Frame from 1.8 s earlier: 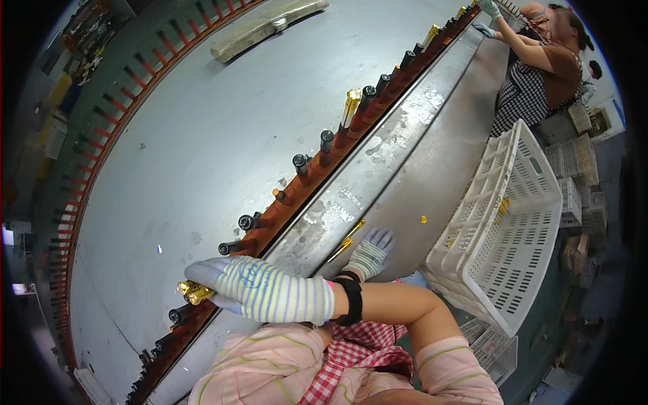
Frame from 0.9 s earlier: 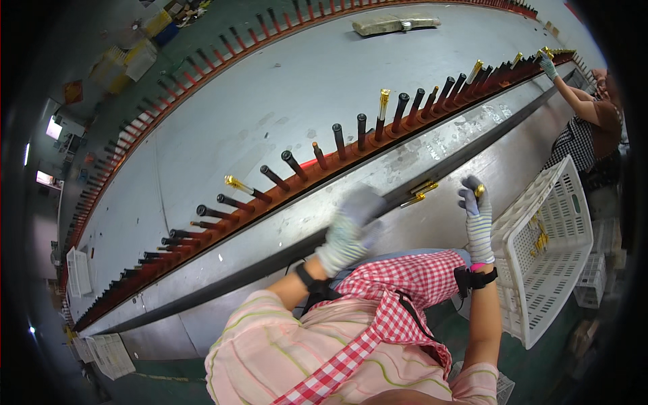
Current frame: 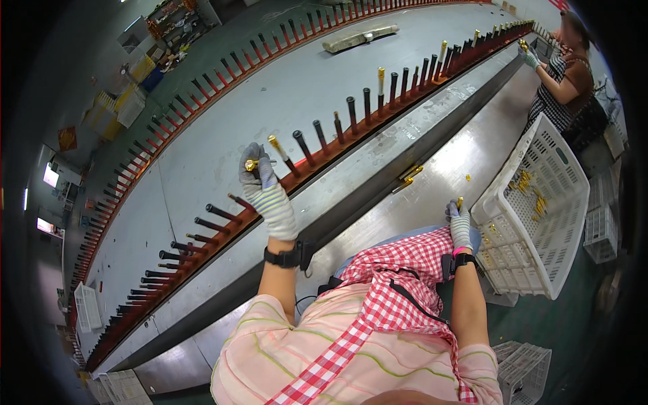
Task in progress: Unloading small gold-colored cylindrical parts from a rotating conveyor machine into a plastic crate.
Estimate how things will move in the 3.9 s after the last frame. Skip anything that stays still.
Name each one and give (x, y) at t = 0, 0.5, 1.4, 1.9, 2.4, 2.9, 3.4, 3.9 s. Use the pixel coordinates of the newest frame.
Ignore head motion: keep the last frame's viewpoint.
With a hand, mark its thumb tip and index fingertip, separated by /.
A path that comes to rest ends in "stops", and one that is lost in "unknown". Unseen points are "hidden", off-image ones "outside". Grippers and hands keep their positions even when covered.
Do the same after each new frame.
single gold cylindrical part: (460, 202) (458, 204) (455, 209) (455, 211) (450, 210) (448, 214) (447, 214) (468, 188)
bunch of gold cylindrical parts: (252, 165) (213, 160) (335, 103) (323, 112) (334, 116) (354, 103) (398, 80) (402, 72)
left hand: (262, 160)/(251, 148) (230, 152)/(223, 138) (356, 99)/(350, 88) (339, 105)/(330, 103) (355, 108)/(354, 93) (364, 96)/(348, 85) (405, 75)/(397, 67) (421, 80)/(417, 68)
right hand: (451, 201)/(449, 201) (449, 206)/(448, 204) (447, 209)/(447, 208) (447, 212)/(446, 211) (442, 212)/(443, 212) (442, 216)/(443, 216) (442, 216)/(445, 215) (460, 185)/(453, 186)

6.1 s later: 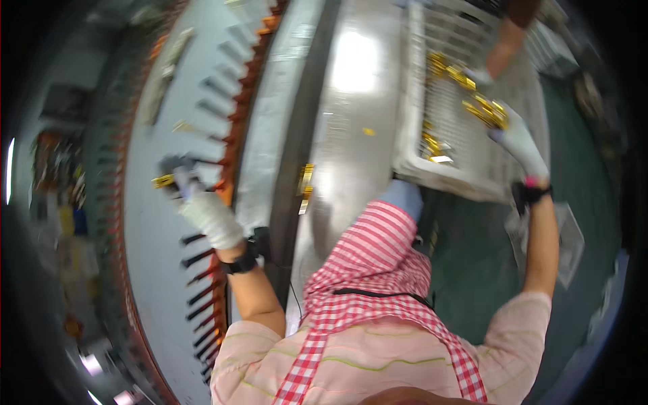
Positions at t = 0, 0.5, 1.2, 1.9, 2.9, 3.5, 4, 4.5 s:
bunch of gold cylindrical parts: (487, 111) (455, 143) (461, 138) hidden hidden hidden hidden hidden
bunch of gold cylindrical parts: (164, 181) (118, 222) (138, 193) (169, 207) (164, 160) (151, 244) (173, 123) (181, 104)
left hand: (180, 171)/(168, 163) (154, 182)/(138, 173) (150, 179)/(149, 163) (171, 186)/(156, 181) (167, 147)/(160, 144) (149, 223)/(138, 201) (164, 126)/(155, 117) (173, 108)/(170, 102)
right hand: (495, 132)/(490, 108) (476, 157)/(469, 142) (471, 144)/(469, 131) (518, 141)/(516, 141) (518, 139)/(517, 140) (515, 143)/(513, 145) (516, 147)/(514, 149) (513, 150)/(513, 149)

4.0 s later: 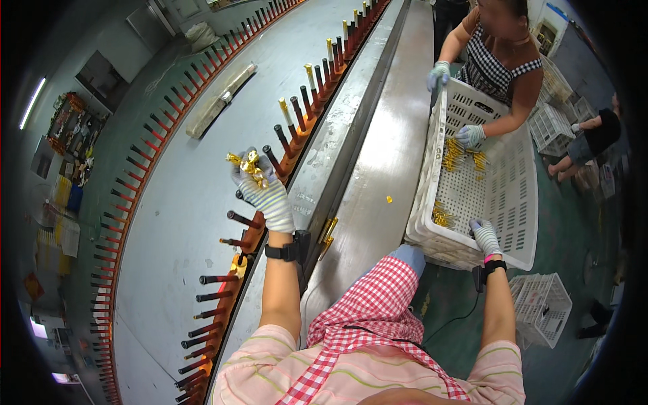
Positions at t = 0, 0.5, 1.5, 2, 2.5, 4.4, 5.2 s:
bunch of gold cylindrical parts: (250, 167) (253, 160) (209, 244) (324, 271) (410, 280) hidden hidden
small bunch of gold cylindrical parts: hidden hidden hidden hidden hidden (168, 324) (279, 354)
left hand: (245, 165)/(238, 157) (249, 159)/(244, 156) (233, 233)/(222, 219) (345, 285)/(348, 262) (393, 280)/(390, 254) (176, 327)/(168, 318) (286, 364)/(291, 356)
right hand: (471, 220)/(471, 224) (469, 222)/(470, 225) (398, 257)/(395, 240) (372, 284)/(364, 272) (392, 296)/(396, 270) (418, 336)/(420, 327) (388, 370)/(398, 364)

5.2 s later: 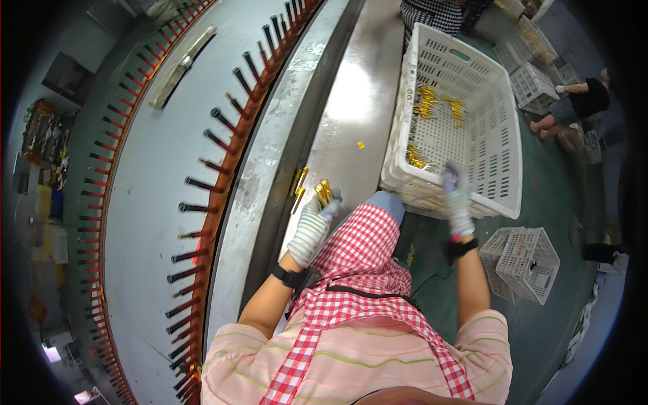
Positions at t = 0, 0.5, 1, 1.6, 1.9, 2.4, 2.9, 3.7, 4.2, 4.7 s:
small bunch of gold cylindrical parts: (324, 192) (430, 203) (430, 186) hidden hidden hidden hidden hidden hidden hidden
few gold and silver cylindrical parts: (299, 187) (299, 187) (299, 187) (296, 197) (303, 199) (283, 211) (342, 253) hidden hidden hidden
left hand: (336, 201)/(337, 193) (376, 259)/(381, 246) (294, 241)/(293, 232) (297, 207)/(286, 196) (304, 201)/(294, 191) (295, 212)/(291, 209) (340, 257)/(344, 238) (317, 179)/(307, 162) (318, 182)/(309, 163) (341, 179)/(328, 160)
right hand: (446, 174)/(451, 164) (415, 209)/(412, 197) (441, 200)/(441, 182) (393, 230)/(388, 218) (313, 246)/(316, 230) (307, 216)/(312, 209) (338, 268)/(333, 252) (433, 181)/(430, 178) (412, 186)/(409, 172) (447, 163)/(451, 153)

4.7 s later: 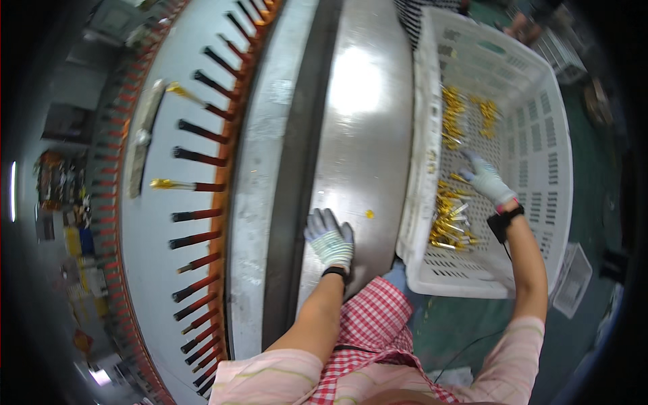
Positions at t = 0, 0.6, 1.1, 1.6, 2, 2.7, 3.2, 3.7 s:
bunch of gold cylindrical parts: hidden hidden (187, 179) (121, 230) (197, 144) (245, 57) (182, 124) (292, 16)
left hand: (344, 225)/(325, 210) (368, 209)/(349, 191) (359, 218)/(341, 195) (353, 222)/(340, 201) (355, 224)/(342, 204) (364, 221)/(351, 201) (368, 237)/(356, 219) (367, 207)/(350, 182)
right hand: (462, 171)/(465, 151) (208, 202)/(201, 181) (178, 196)/(179, 177) (120, 240)/(113, 211) (193, 157)/(195, 142) (224, 74)/(228, 65) (186, 141)/(183, 111) (279, 32)/(288, 25)

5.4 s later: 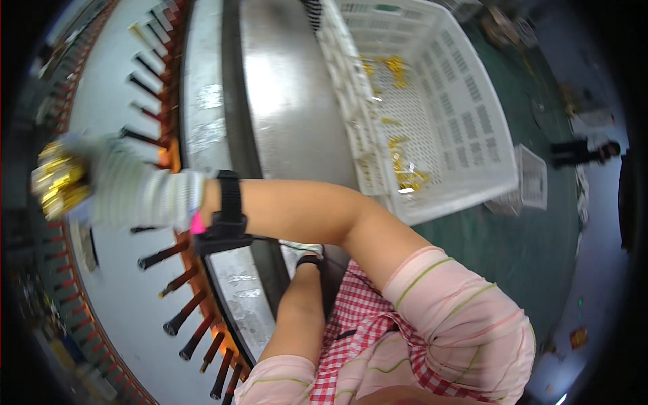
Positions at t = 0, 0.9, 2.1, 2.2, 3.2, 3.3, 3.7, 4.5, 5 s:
bunch of gold cylindrical parts: (61, 180) (390, 130) hidden hidden hidden hidden hidden hidden hidden
bunch of gold cylindrical parts: hidden hidden (152, 308) (160, 322) (177, 267) (172, 273) (142, 239) (172, 97) (149, 104)
left hand: (322, 215)/(296, 204) (308, 211)/(287, 197) (324, 189)/(303, 172) (322, 191)/(301, 173) (322, 182)/(302, 169) (322, 183)/(301, 170) (318, 194)/(296, 178) (323, 188)/(303, 172) (323, 195)/(305, 181)
right hand: (75, 170)/(65, 159) (400, 129)/(395, 122) (178, 324)/(151, 303) (172, 332)/(154, 316) (180, 284)/(162, 264) (179, 291)/(162, 272) (143, 270)/(123, 253) (152, 126)/(149, 106) (141, 129)/(145, 111)

